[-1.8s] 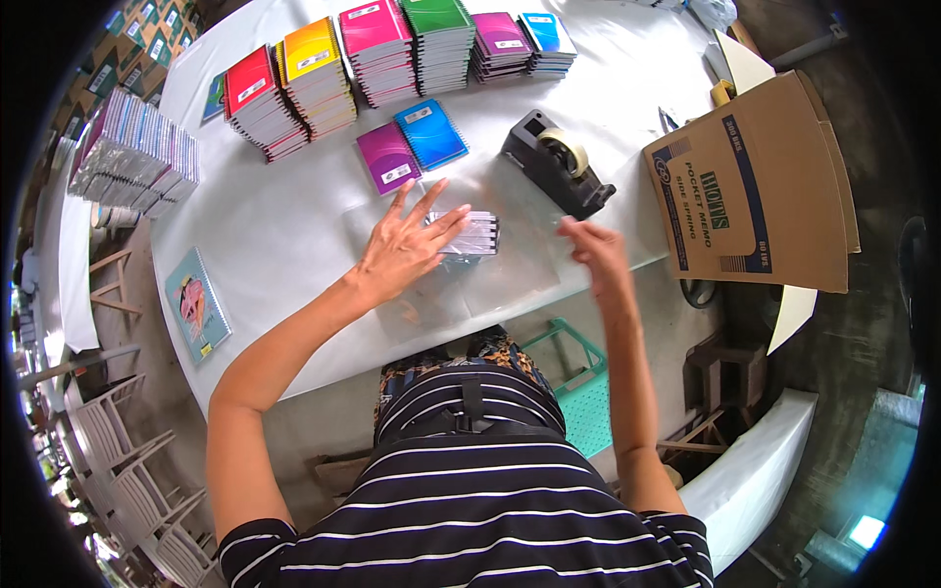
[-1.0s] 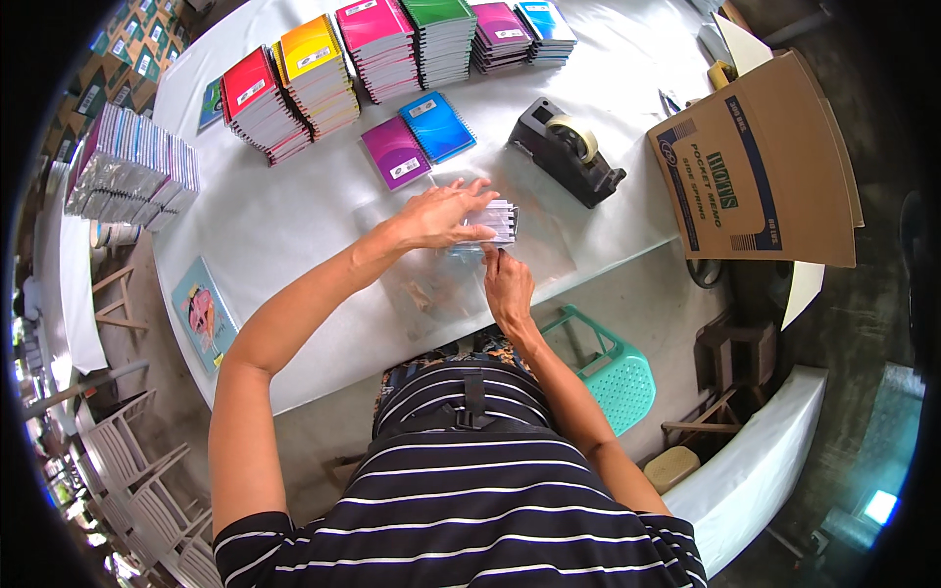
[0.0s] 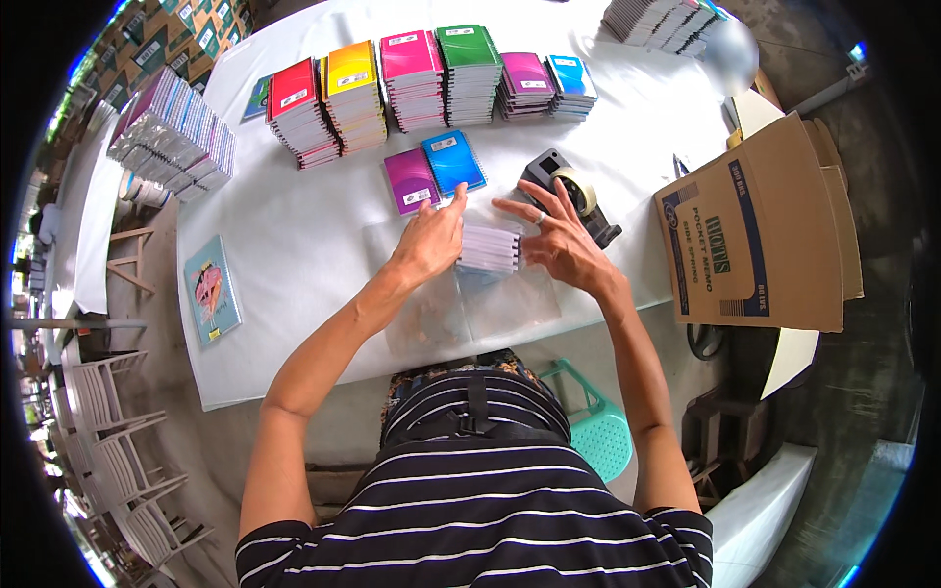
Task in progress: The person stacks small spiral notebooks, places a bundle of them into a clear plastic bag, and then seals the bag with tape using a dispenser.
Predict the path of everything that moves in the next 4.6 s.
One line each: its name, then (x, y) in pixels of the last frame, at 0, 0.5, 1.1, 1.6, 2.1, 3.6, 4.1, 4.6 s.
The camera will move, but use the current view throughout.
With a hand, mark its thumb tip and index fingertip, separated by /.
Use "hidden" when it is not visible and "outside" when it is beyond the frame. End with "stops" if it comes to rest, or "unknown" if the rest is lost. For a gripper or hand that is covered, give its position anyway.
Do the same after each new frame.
left hand: (454, 219)/(457, 186) (430, 270)/(429, 231) (458, 280)/(480, 256) (467, 281)/(480, 255) (481, 272)/(489, 253) (471, 287)/(480, 259) (478, 264)/(483, 248) (488, 245)/(494, 212)
right hand: (534, 262)/(520, 251) (503, 280)/(506, 268) (519, 230)/(515, 208) (509, 294)/(507, 252) (501, 283)/(497, 252) (507, 290)/(507, 258) (500, 265)/(502, 256) (502, 246)/(508, 226)

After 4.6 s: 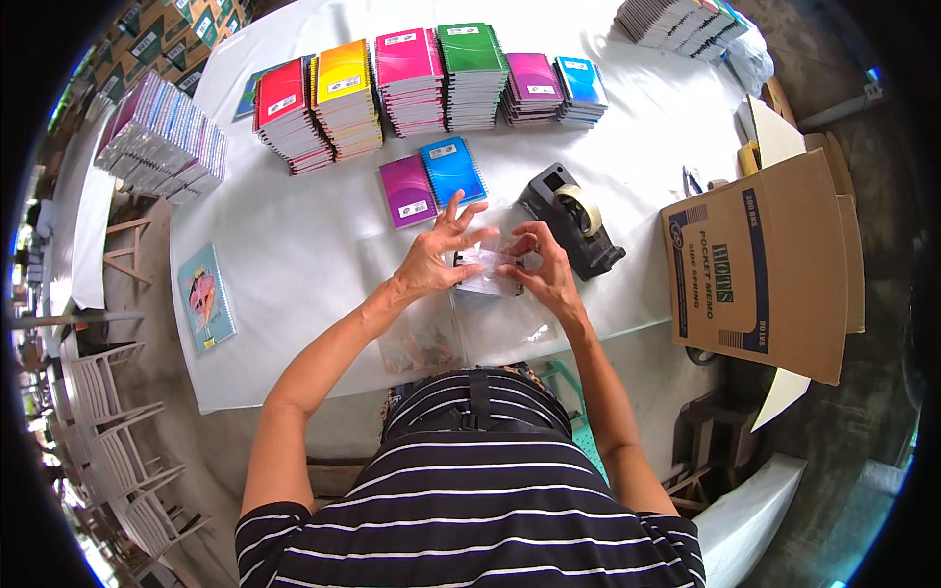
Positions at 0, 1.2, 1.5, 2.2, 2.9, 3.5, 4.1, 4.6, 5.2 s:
plastic-wrapped notebook bundle: (488, 272) (496, 278) (489, 278) (493, 277) (492, 280) (481, 309) (217, 207) (186, 222) (177, 221)
left hand: (484, 269)/(492, 234) (459, 298)/(499, 264) (452, 298)/(493, 264) (467, 294)/(502, 264) (468, 300)/(499, 256) (471, 346)/(491, 319) (156, 251)/(181, 241) (178, 232)/(178, 220) (354, 312)/(362, 285)
right hand: (499, 269)/(506, 248) (612, 246)/(614, 237) (618, 252)/(615, 255) (493, 294)/(488, 307) (479, 299)/(477, 310) (505, 313)/(496, 314) (220, 223)/(251, 198) (192, 233)/(209, 217) (458, 287)/(452, 276)

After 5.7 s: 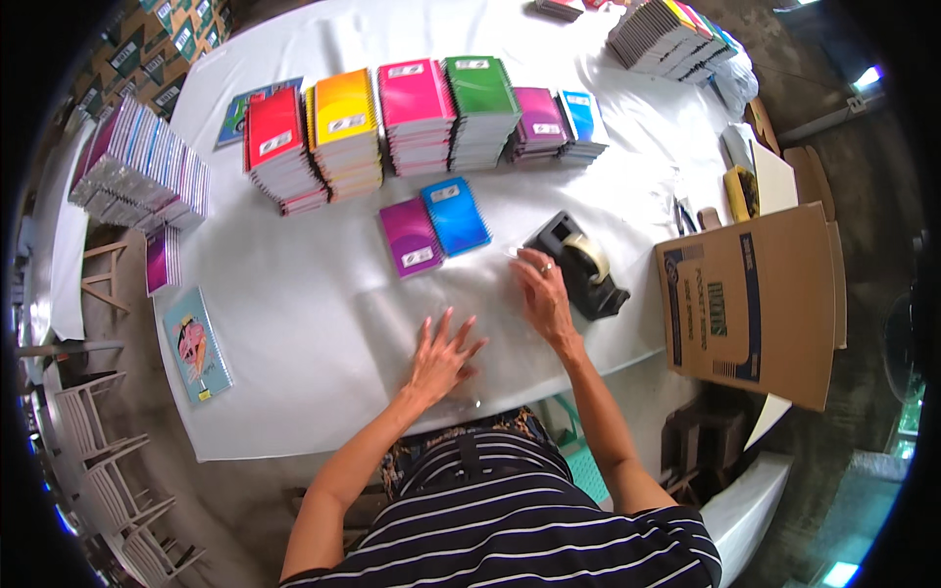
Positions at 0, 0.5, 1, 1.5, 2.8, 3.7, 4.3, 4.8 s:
stack of assorted spiral notebooks: hidden (540, 113) (454, 226) (388, 235) (381, 256) (302, 255) (309, 245) (339, 233)
left hand: (475, 375)/(487, 340) (487, 291)/(481, 260) (448, 212)/(466, 205) (351, 231)/(386, 216) (336, 262)/(374, 239) (285, 265)/(301, 236) (282, 243)/(304, 225) (288, 224)/(330, 211)
right hand: (527, 278)/(518, 260) (557, 140)/(555, 129) (517, 164)/(515, 152) (514, 82)/(527, 83) (370, 194)/(353, 195) (294, 172)/(268, 164) (337, 251)/(307, 238) (348, 162)/(330, 150)

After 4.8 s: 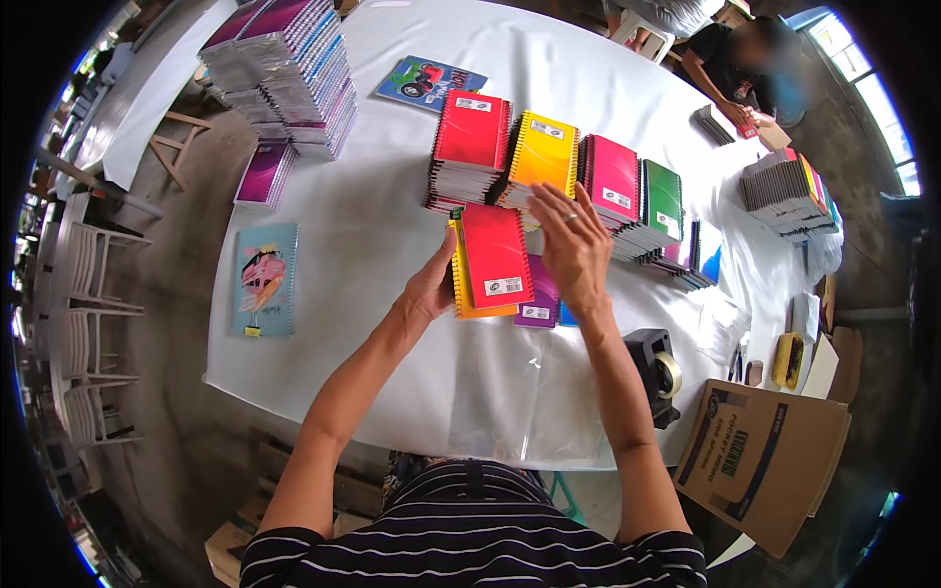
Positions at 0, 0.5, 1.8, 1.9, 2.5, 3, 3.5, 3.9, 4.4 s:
stack of assorted spiral notebooks: (491, 260) (505, 277) (593, 316) (613, 325) (594, 337) (596, 399) (540, 408) (550, 398) (546, 400)
blue spiral notebook: (709, 251) (709, 251) (709, 251) (709, 251) (731, 256) (605, 417) hidden hidden hidden
green spiral notebook: (662, 200) (662, 200) (622, 312) (606, 327) (590, 341) (585, 381) hidden hidden hidden
left hand: (452, 228)/(484, 232) (461, 231)/(508, 235) (574, 278)/(590, 283) (570, 278)/(602, 291) (574, 313)/(585, 311) (595, 391)/(592, 357) (543, 439)/(529, 354) (541, 424)/(541, 362) (546, 401)/(550, 334)
right hand: (543, 209)/(535, 189) (533, 285)/(516, 274) (669, 284)/(666, 280) (644, 292)/(638, 292) (729, 262)/(736, 259) (630, 400)/(639, 343) (530, 437)/(562, 385) (534, 420)/(562, 378) (533, 421)/(556, 383)

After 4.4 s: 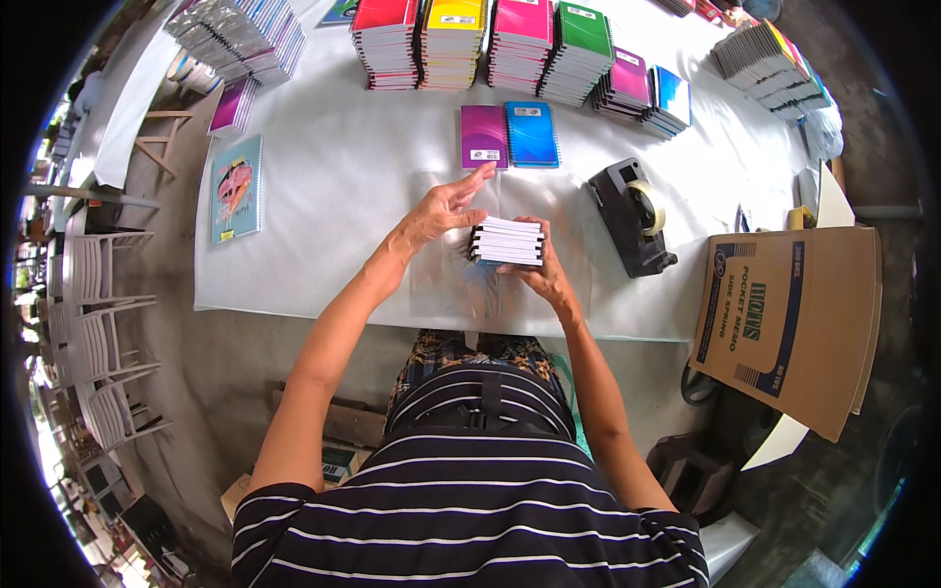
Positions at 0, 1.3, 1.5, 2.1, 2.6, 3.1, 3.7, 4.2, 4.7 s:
purple spiral notebook: (484, 135) (484, 135) (484, 135) (484, 135) (484, 135) (489, 137) (488, 138) (507, 161) (510, 246)
blue spiral notebook: hidden (522, 239) (512, 244) (504, 250) (512, 249) (510, 247) (515, 238) (555, 259) (479, 229)
left hand: (489, 219)/(491, 163) (504, 243)/(487, 186) (500, 250)/(481, 201) (503, 260)/(464, 214) (507, 261)/(470, 221) (505, 264)/(469, 218) (538, 275)/(526, 225) (525, 301)/(567, 249) (459, 261)/(511, 213)
right hand: (499, 270)/(517, 225) (517, 233)/(522, 219) (515, 240)/(521, 233) (626, 86)/(650, 97) (495, 142)/(517, 136) (486, 158)/(515, 136) (488, 150)/(513, 135) (519, 138)/(505, 121) (533, 250)/(544, 253)

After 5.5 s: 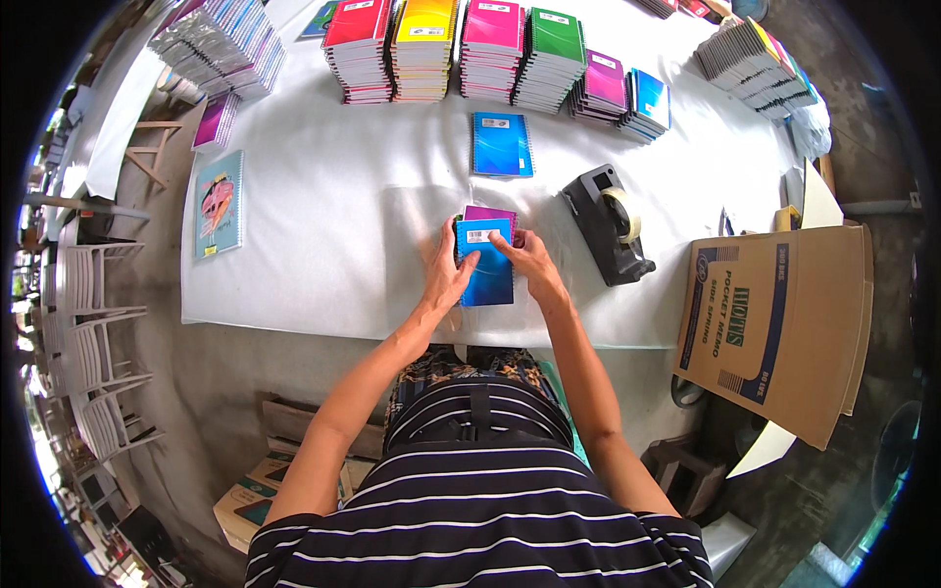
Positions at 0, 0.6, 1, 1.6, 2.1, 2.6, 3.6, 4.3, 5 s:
stack of assorted spiral notebooks: (485, 259) (481, 282) (484, 273) (485, 257) (477, 252) stops
purple spiral notebook: (493, 215) hidden hidden (517, 240) (506, 229) (504, 229) (512, 247) hidden hidden
clear plastic wrapping sheet: (503, 268) (503, 268) (503, 268) (503, 268) (503, 268) (503, 268) (493, 262) (484, 273) (492, 250)
left hand: (483, 252)/(447, 213) (490, 307)/(452, 225) (469, 293)/(456, 236) (466, 252)/(468, 241) (460, 245)/(463, 239) (457, 253)/(459, 244) (431, 264)/(433, 232) (490, 251)/(460, 214) (477, 264)/(444, 210)
right hand: (490, 234)/(501, 236) (477, 313)/(492, 257) (486, 305)/(501, 250) (495, 254)/(510, 233) (483, 249)/(507, 242) (492, 247)/(503, 244) (566, 280)/(574, 274) (475, 302)/(472, 290) (484, 205)/(478, 195)

